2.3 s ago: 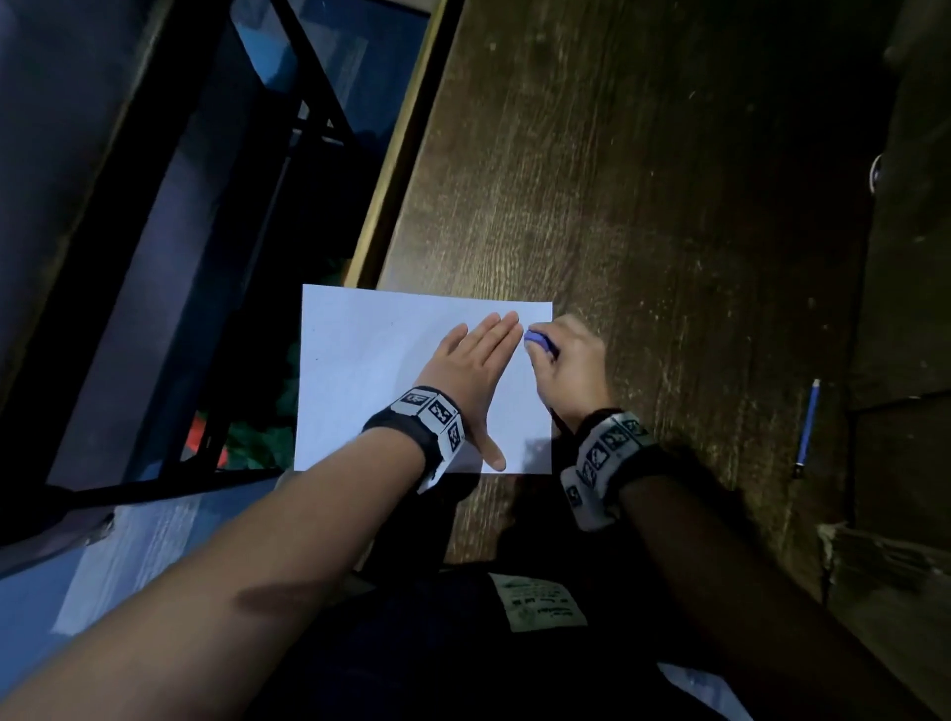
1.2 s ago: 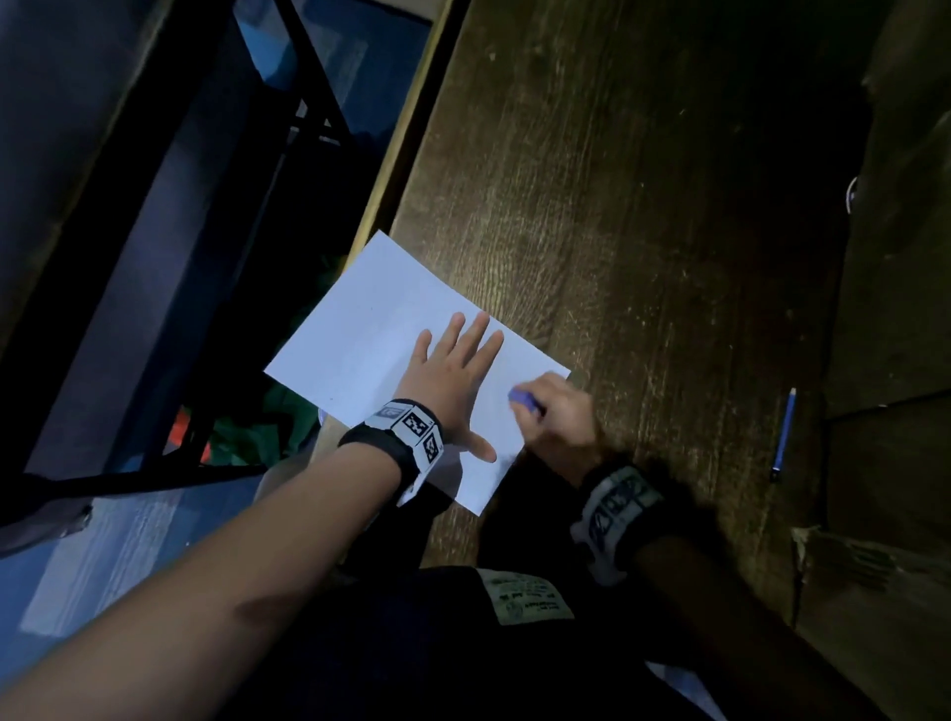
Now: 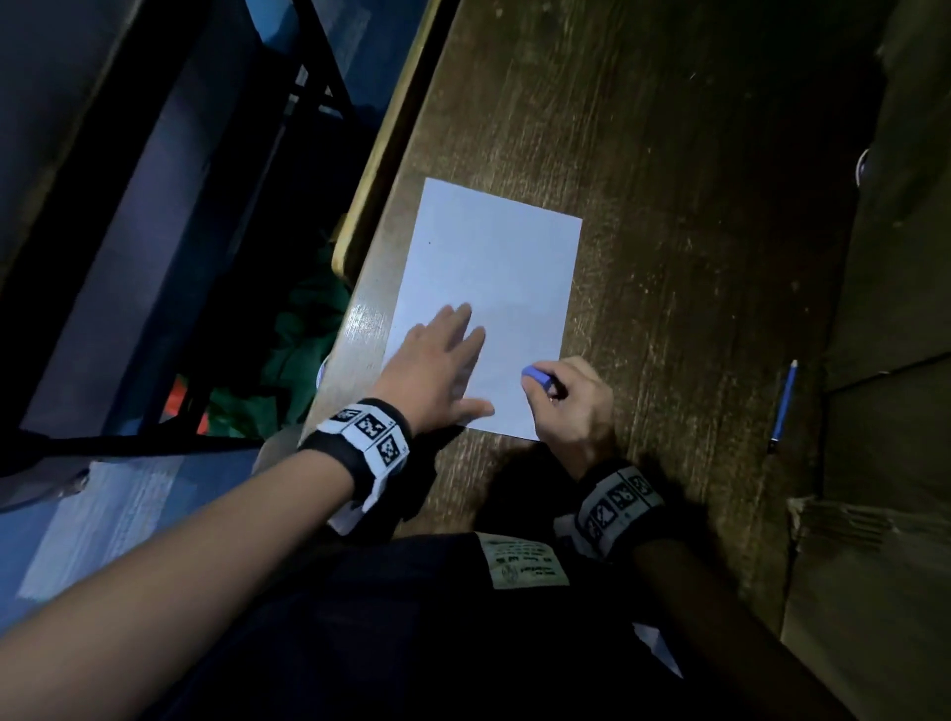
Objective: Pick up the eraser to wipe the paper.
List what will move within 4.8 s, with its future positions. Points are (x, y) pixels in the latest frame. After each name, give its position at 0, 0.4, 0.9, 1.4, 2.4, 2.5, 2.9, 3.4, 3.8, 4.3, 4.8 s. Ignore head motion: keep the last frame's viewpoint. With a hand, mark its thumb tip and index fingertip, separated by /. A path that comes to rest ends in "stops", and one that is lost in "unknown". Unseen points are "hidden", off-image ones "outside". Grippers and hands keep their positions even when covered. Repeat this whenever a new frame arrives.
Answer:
blue-purple eraser: (541, 379) (513, 371) (514, 395) (519, 353) (516, 364) (515, 409) (530, 407) (534, 385) (532, 392) (539, 345) (547, 330)
left hand: (488, 407)/(477, 332) (509, 417)/(492, 302) (508, 422)/(492, 299) (508, 427)/(499, 298) (509, 425)/(498, 296) (509, 425)/(498, 296) (503, 426)/(524, 310) stops
right hand: (532, 379)/(530, 375) (514, 368)/(508, 368) (509, 396)/(503, 399) (515, 351)/(513, 356) (514, 365)/(509, 369) (511, 409)/(509, 412) (529, 411)/(526, 411) (529, 387)/(529, 391) (527, 395)/(524, 398) (538, 345)/(533, 344) (547, 333)/(540, 329)

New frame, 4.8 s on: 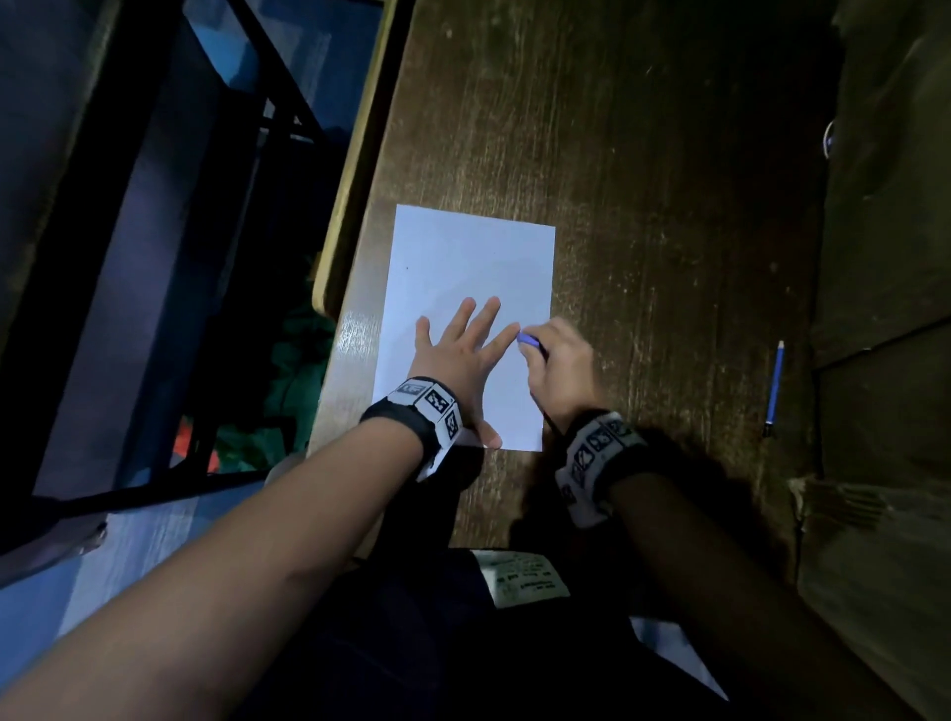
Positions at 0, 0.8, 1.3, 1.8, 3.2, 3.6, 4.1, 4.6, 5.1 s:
white sheet of paper: (464, 327) (484, 340) (468, 326) (468, 329) (465, 333) stops
blue-purple eraser: (530, 342) (517, 418) (498, 343) (480, 361) (484, 324) (484, 314) (466, 355) (463, 356) (481, 336)
left hand: (497, 447)/(508, 323) (432, 440)/(466, 322) (472, 433)/(445, 313) (470, 441)/(450, 311) (484, 419)/(461, 301) stops
right hand: (531, 345)/(524, 342) (511, 426)/(507, 420) (491, 347)/(492, 339) (471, 362)/(474, 369) (478, 325)/(477, 327) (481, 314)/(478, 314) (462, 359)/(459, 361) (456, 356)/(455, 360) (476, 336)/(473, 335)

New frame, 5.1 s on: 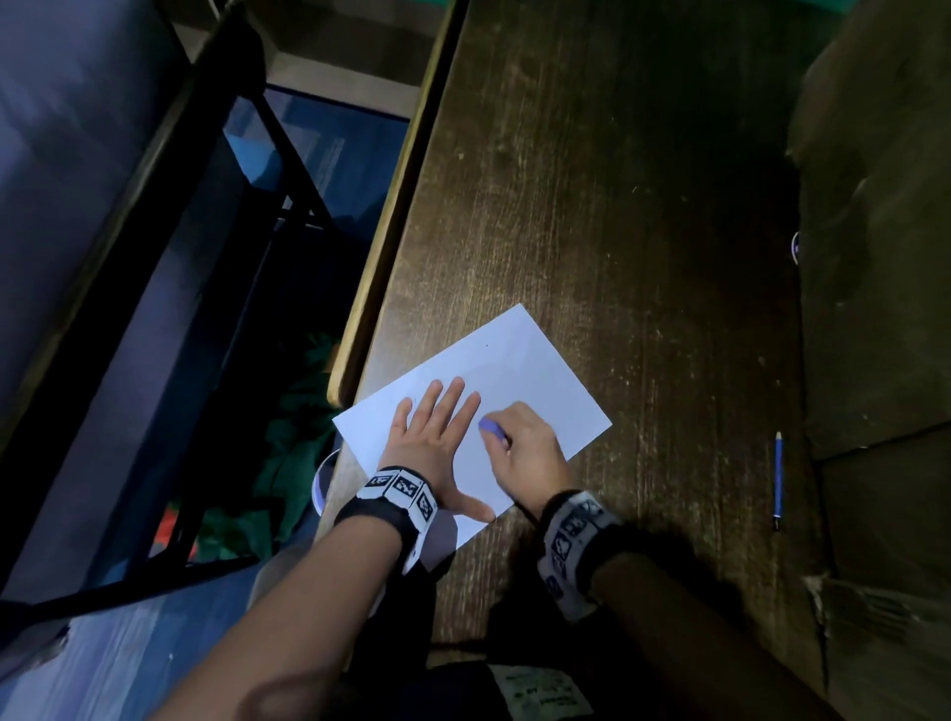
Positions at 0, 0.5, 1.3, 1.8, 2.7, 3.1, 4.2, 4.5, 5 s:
white sheet of paper: (473, 430) (473, 429) (475, 427) (474, 426) (475, 427) (474, 427) (466, 449) (449, 457) (450, 456)
blue-purple eraser: (492, 430) (487, 480) (493, 458) (506, 417) (493, 502) (483, 502) (534, 488) (508, 465) (474, 484)
left hand: (495, 513)/(470, 391) (494, 511)/(470, 391) (493, 519)/(471, 391) (492, 524)/(471, 392) (492, 523)/(470, 392) (486, 521)/(470, 392) (443, 491)/(441, 458) (478, 517)/(468, 402) (462, 528)/(473, 394)
right hand: (487, 430)/(484, 428) (481, 479)/(481, 485) (488, 462)/(487, 466) (503, 419)/(499, 417) (490, 499)/(489, 505) (479, 497)/(480, 504) (535, 490)/(531, 483) (503, 472)/(503, 466) (473, 484)/(472, 485)

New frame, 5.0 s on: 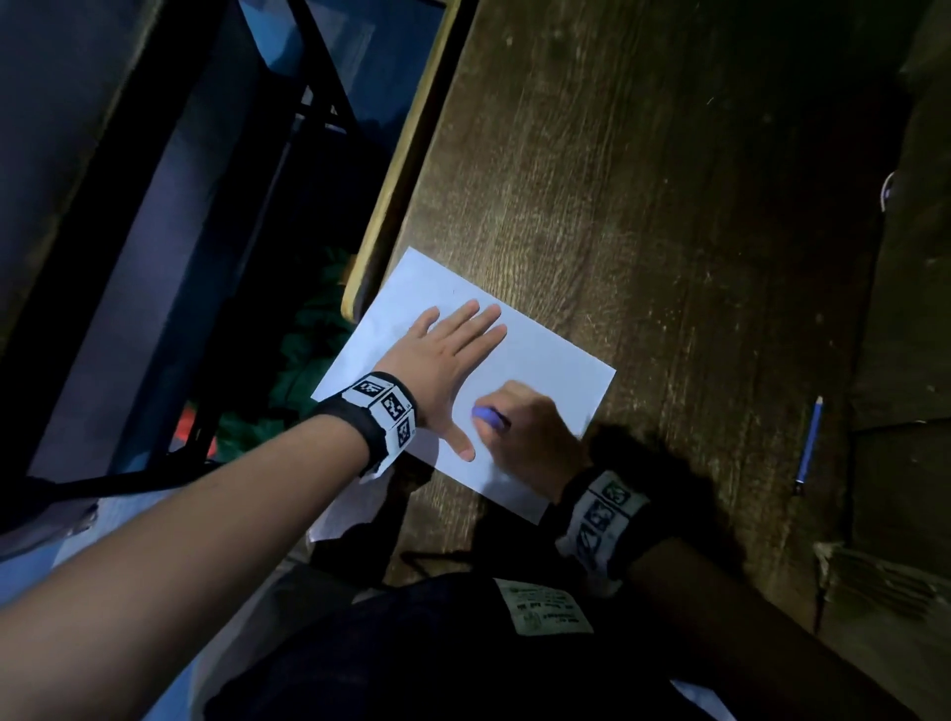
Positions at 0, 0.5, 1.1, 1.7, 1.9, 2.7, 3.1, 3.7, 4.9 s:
blue-purple eraser: (489, 416) (525, 343) (485, 432) (522, 383) (519, 381) (534, 333) (527, 341) (517, 348) (537, 356)
left hand: (472, 458)/(496, 323) (474, 459)/(498, 324) (470, 460)/(513, 338) (480, 462)/(513, 330) (479, 462)/(513, 329) (482, 462)/(500, 317) stops
right hand: (488, 416)/(486, 417) (518, 340)/(516, 346) (484, 433)/(482, 434) (516, 385)/(514, 380) (511, 378)/(509, 382) (533, 329)/(529, 332) (522, 338)/(518, 339) (512, 345)/(509, 349) (534, 356)/(529, 352)

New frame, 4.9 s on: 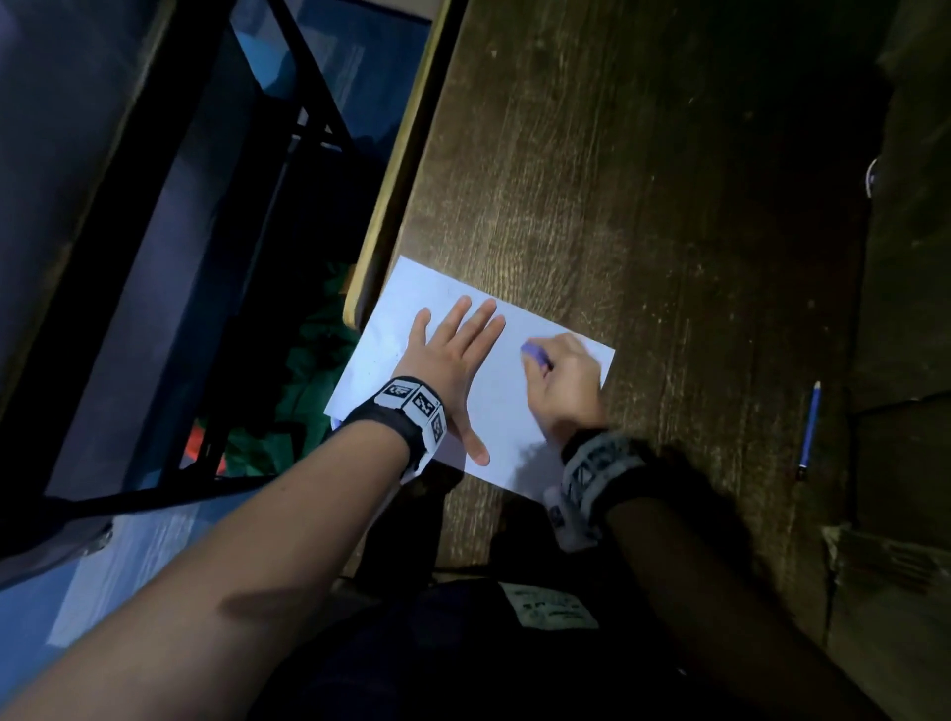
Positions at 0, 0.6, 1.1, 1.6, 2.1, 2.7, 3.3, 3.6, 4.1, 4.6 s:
white sheet of paper: (471, 381) (471, 381) (480, 331) (483, 330) (484, 330) (474, 345) (477, 341) stops
blue-purple eraser: (535, 354) (507, 439) (538, 328) (531, 315) (513, 350) (533, 374) (503, 348) (486, 378) (517, 303) (481, 346)
left hand: (490, 462)/(492, 315) (493, 460)/(493, 313) (482, 396)/(497, 323) (482, 388)/(503, 316) (485, 397)/(500, 311) (454, 414)/(485, 321) (451, 430)/(491, 311) (450, 428)/(484, 296) (455, 427)/(481, 285) (454, 428)/(481, 286)
right hand: (532, 353)/(527, 350) (502, 446)/(498, 440) (530, 330)/(529, 321) (526, 313)/(521, 317) (508, 352)/(503, 351) (527, 374)/(522, 373) (498, 347)/(498, 356) (484, 380)/(484, 386) (513, 299)/(508, 302) (475, 349)/(472, 350)

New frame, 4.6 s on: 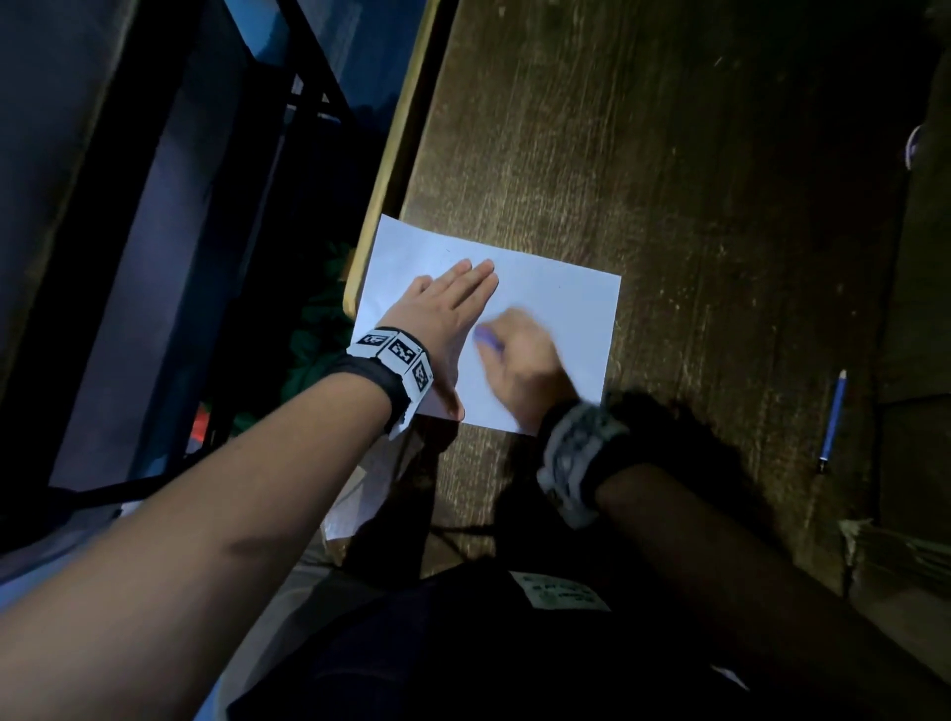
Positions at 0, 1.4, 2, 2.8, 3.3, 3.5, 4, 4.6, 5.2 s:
white sheet of paper: (484, 327) (484, 341) (471, 366) (469, 364) (470, 363) (472, 365) (472, 366) (437, 368) (446, 368)
blue-purple eraser: (489, 336) (539, 411) (573, 350) (545, 317) (543, 305) (552, 396) (547, 394) (552, 321) (532, 389)
left hand: (461, 421)/(488, 271) (483, 435)/(475, 299) (510, 437)/(539, 322) (511, 438)/(527, 297) (512, 440)/(523, 291) (509, 437)/(522, 289) (510, 440)/(523, 289) (504, 427)/(517, 298) (502, 437)/(520, 296)
right hand: (482, 340)/(479, 340) (530, 417)/(528, 408) (565, 353)/(564, 343) (542, 319)/(536, 314) (544, 308)/(534, 303) (549, 399)/(548, 394) (546, 397)/(544, 392) (548, 323)/(545, 317) (531, 389)/(526, 385)

